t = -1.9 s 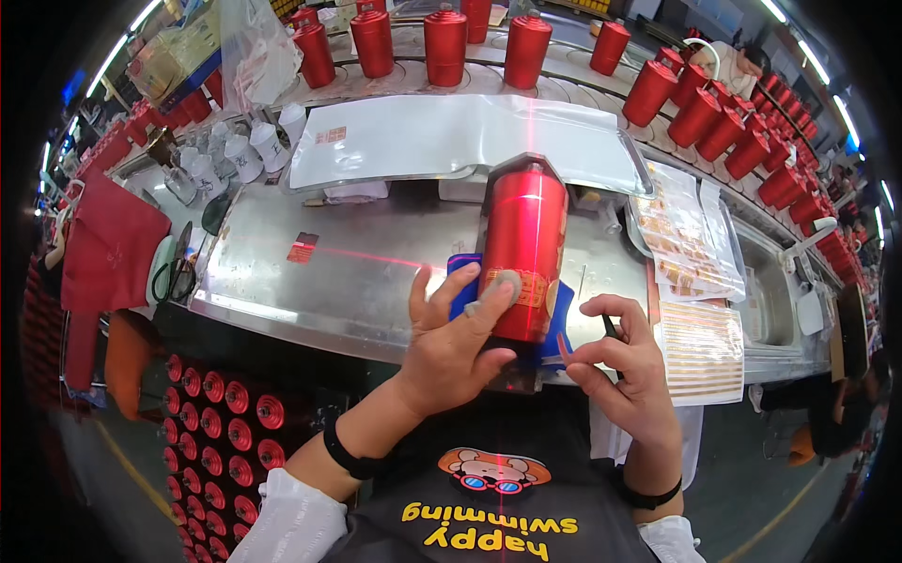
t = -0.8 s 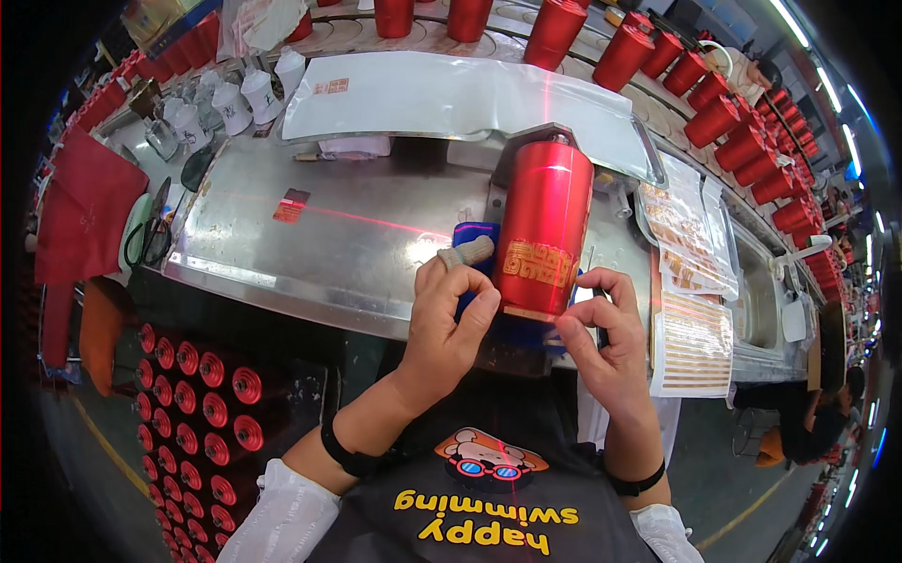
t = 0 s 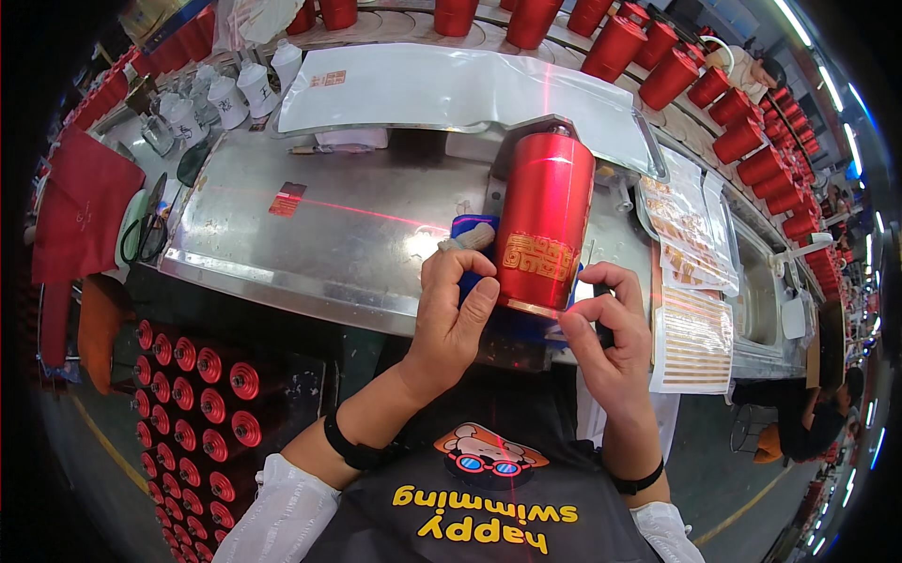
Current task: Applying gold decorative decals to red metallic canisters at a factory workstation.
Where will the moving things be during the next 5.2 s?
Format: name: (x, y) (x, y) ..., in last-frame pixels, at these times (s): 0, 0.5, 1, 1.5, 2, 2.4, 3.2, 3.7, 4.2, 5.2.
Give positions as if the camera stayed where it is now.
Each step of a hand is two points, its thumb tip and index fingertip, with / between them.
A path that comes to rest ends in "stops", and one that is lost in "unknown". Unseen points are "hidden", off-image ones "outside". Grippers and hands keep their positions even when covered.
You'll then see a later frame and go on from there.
red metallic canister with gold decals: (545, 225) (545, 225) (545, 225) (545, 225) (526, 191) (523, 177) (520, 170) (520, 170) (521, 169) (527, 172)
thin gold decal strip: (530, 308) (532, 304) (528, 293) (534, 285) (538, 275) (544, 263) (548, 252) (550, 251) (541, 250) (552, 254)
dark green scraper card: (603, 332) (603, 327) (596, 318) (597, 300) (597, 284) (597, 272) (599, 259) stops
left hand: (493, 286)/(488, 272) (495, 278)/(488, 263) (500, 274)/(484, 255) (507, 271)/(480, 244) (495, 297)/(493, 287) (505, 291)/(515, 283) (510, 274)/(523, 270) (514, 279)/(530, 274) (507, 267)/(514, 259) (508, 272)/(526, 271)
right hand: (566, 319)/(571, 320) (566, 314)/(571, 315) (559, 304)/(565, 305) (564, 296)/(567, 299) (569, 287)/(572, 292) (567, 269)/(571, 276) (569, 259)/(576, 269) (573, 255)/(578, 263) (571, 257)/(580, 267) (575, 260)/(583, 269)

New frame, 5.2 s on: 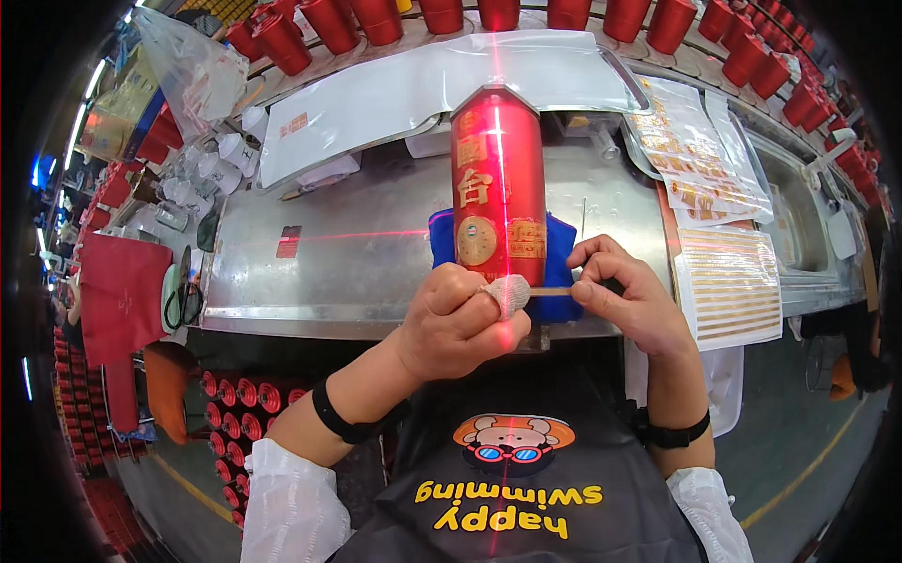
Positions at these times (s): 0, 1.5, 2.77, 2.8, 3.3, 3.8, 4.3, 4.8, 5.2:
red metallic canister with gold decals: (498, 193) (506, 206) (511, 225) (510, 223) (512, 227) (513, 229) (509, 234) stops
thin gold decal strip: (544, 291) (548, 313) (542, 334) (538, 332) (526, 332) (526, 335) (517, 338) (508, 341) (501, 344)
dark green scraper card: (610, 286) (621, 310) hidden hidden hidden hidden hidden hidden (587, 345)
left hand: (496, 319)/(511, 325) (496, 339)/(509, 346) (494, 367)/(510, 373) (487, 367)/(503, 373) (493, 366)/(506, 370) (493, 369)/(504, 375) (496, 373)/(518, 376) (499, 365)/(520, 376) (494, 343)/(476, 283)
right hand: (573, 293)/(586, 298) (584, 316)/(595, 322) (563, 334)/(577, 337) (562, 334)/(576, 337) (552, 334)/(566, 339) (548, 336)/(560, 337) (543, 335)/(555, 336) (540, 339)/(552, 337) (550, 352)/(559, 342)

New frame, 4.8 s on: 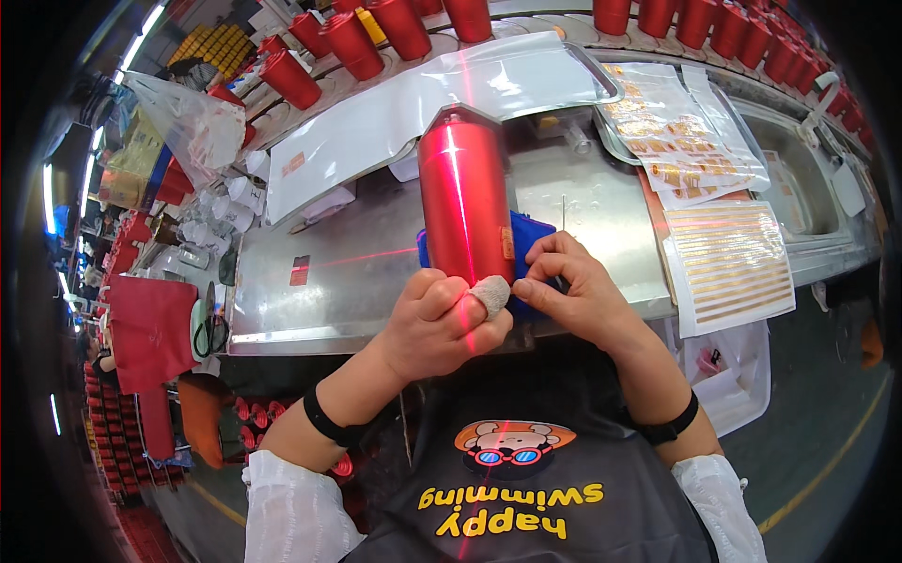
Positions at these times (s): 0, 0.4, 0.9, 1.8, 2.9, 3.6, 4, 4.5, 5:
dark green scraper card: hidden (562, 292) (572, 263) (542, 323) (551, 330) (553, 323) (554, 325) (569, 308) (556, 319)
left hand: (485, 319)/(498, 322) (476, 299)/(442, 245) (450, 290)/(424, 229) (470, 285)/(426, 227) (488, 291)/(427, 232) (464, 319)/(432, 281) (487, 333)/(504, 327) (448, 325)/(453, 316) (480, 305)/(442, 247)
right hand: (518, 291)/(533, 291) (526, 301)/(537, 294) (556, 291)/(546, 270) (541, 304)/(521, 275) (553, 311)/(534, 281) (552, 306)/(534, 276) (554, 305)/(537, 276) (568, 303)/(561, 279) (549, 328)/(552, 304)

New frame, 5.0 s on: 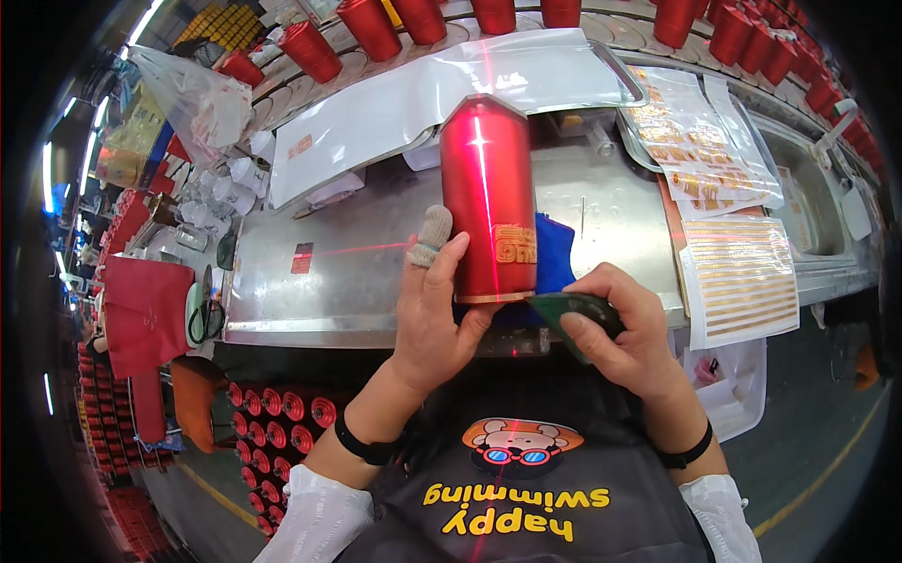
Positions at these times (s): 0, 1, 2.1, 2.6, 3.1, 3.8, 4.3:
dark green scraper card: (575, 317) (577, 323) (500, 312) (510, 313) (509, 318) (500, 313) (513, 313)
left hand: (496, 298)/(462, 236) (491, 302)/(462, 227) (471, 290)/(465, 227) (488, 298)/(454, 227) (485, 298)/(437, 223) (490, 297)/(448, 225) (494, 300)/(455, 230)
right hand: (568, 326)/(572, 302) (569, 336)/(573, 310) (527, 341)/(513, 327) (540, 332)/(524, 323) (534, 337)/(528, 327) (532, 333)/(511, 321) (538, 330)/(525, 322)

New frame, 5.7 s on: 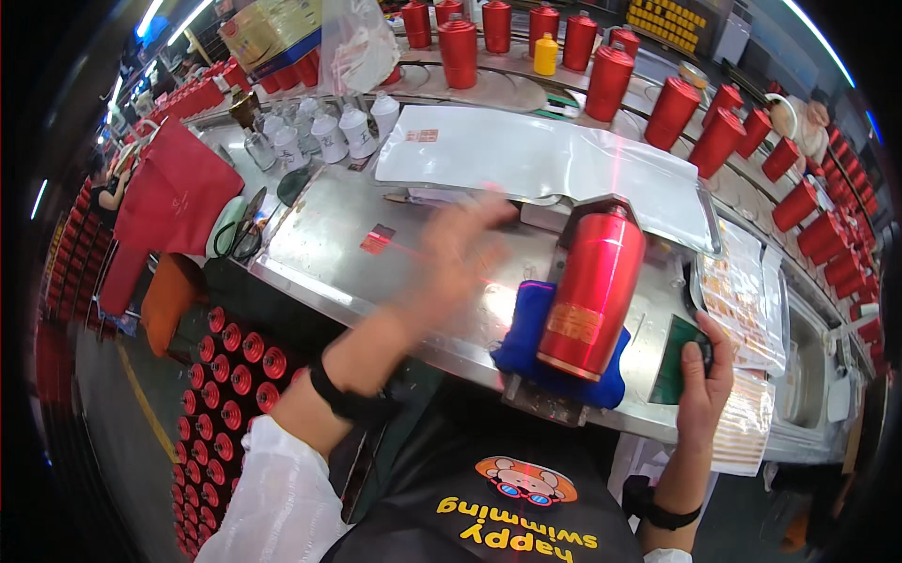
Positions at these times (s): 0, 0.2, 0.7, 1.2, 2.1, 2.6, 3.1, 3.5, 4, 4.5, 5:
red metallic canister with gold decals: (593, 293) (593, 293) (593, 293) (593, 293) (593, 293) (593, 293) (593, 293) (593, 293) (593, 293) (593, 293) (586, 273)
dark green scraper card: (682, 360) (690, 349) hidden hidden hidden hidden hidden hidden hidden (629, 362) (704, 353)
small gold character decal: (421, 135) (421, 135) (421, 135) (421, 135) (441, 156) (437, 159) (433, 164) (428, 171) (423, 176) (571, 226) (691, 360)
left hand: (511, 252)/(509, 206) (379, 147)/(359, 136) (428, 151)/(423, 129) (404, 131)/(400, 125) (434, 176)/(438, 166) (428, 200)/(424, 173) (418, 195)/(425, 173) (416, 195)/(420, 180) (420, 192)/(418, 182) (526, 250)/(538, 239) (614, 379)/(636, 363)
right hand: (689, 345)/(700, 316) (700, 333)/(702, 309) (662, 325)/(649, 301) (680, 325)/(669, 302) (683, 340)/(672, 319) (678, 345)/(669, 327) (674, 348)/(667, 328) (671, 350)/(663, 332) (667, 344)/(659, 324) (653, 344)/(609, 327) (677, 358)/(682, 354)

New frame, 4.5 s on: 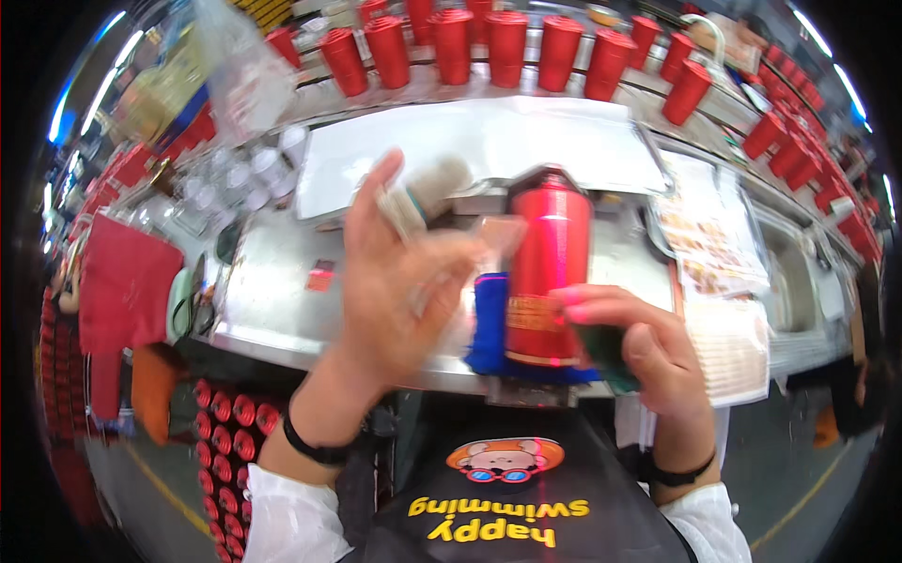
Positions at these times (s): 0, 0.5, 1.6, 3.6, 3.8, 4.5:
red metallic canister with gold decals: (547, 272) (539, 258) (527, 275) (518, 269) (515, 265) (506, 260)
thin gold decal strip: (540, 360) hidden (527, 342) (522, 329) (518, 321) (505, 310)
dark green scraper card: (606, 352) (687, 314) (623, 150) (579, 220) hidden hidden
small gold character decal: (499, 236) (647, 329) (586, 159) (534, 242) (528, 238) (512, 222)
left hand: (466, 262)/(475, 247) (596, 365)/(616, 343) (542, 371)/(498, 265) (523, 239)/(482, 199) (518, 228)/(480, 193) (510, 223)/(471, 185)
right hand: (627, 329)/(577, 318) (660, 326)/(663, 320) (596, 154)/(605, 150) (547, 228)/(557, 215) (536, 230)/(551, 215) (521, 227)/(538, 215)

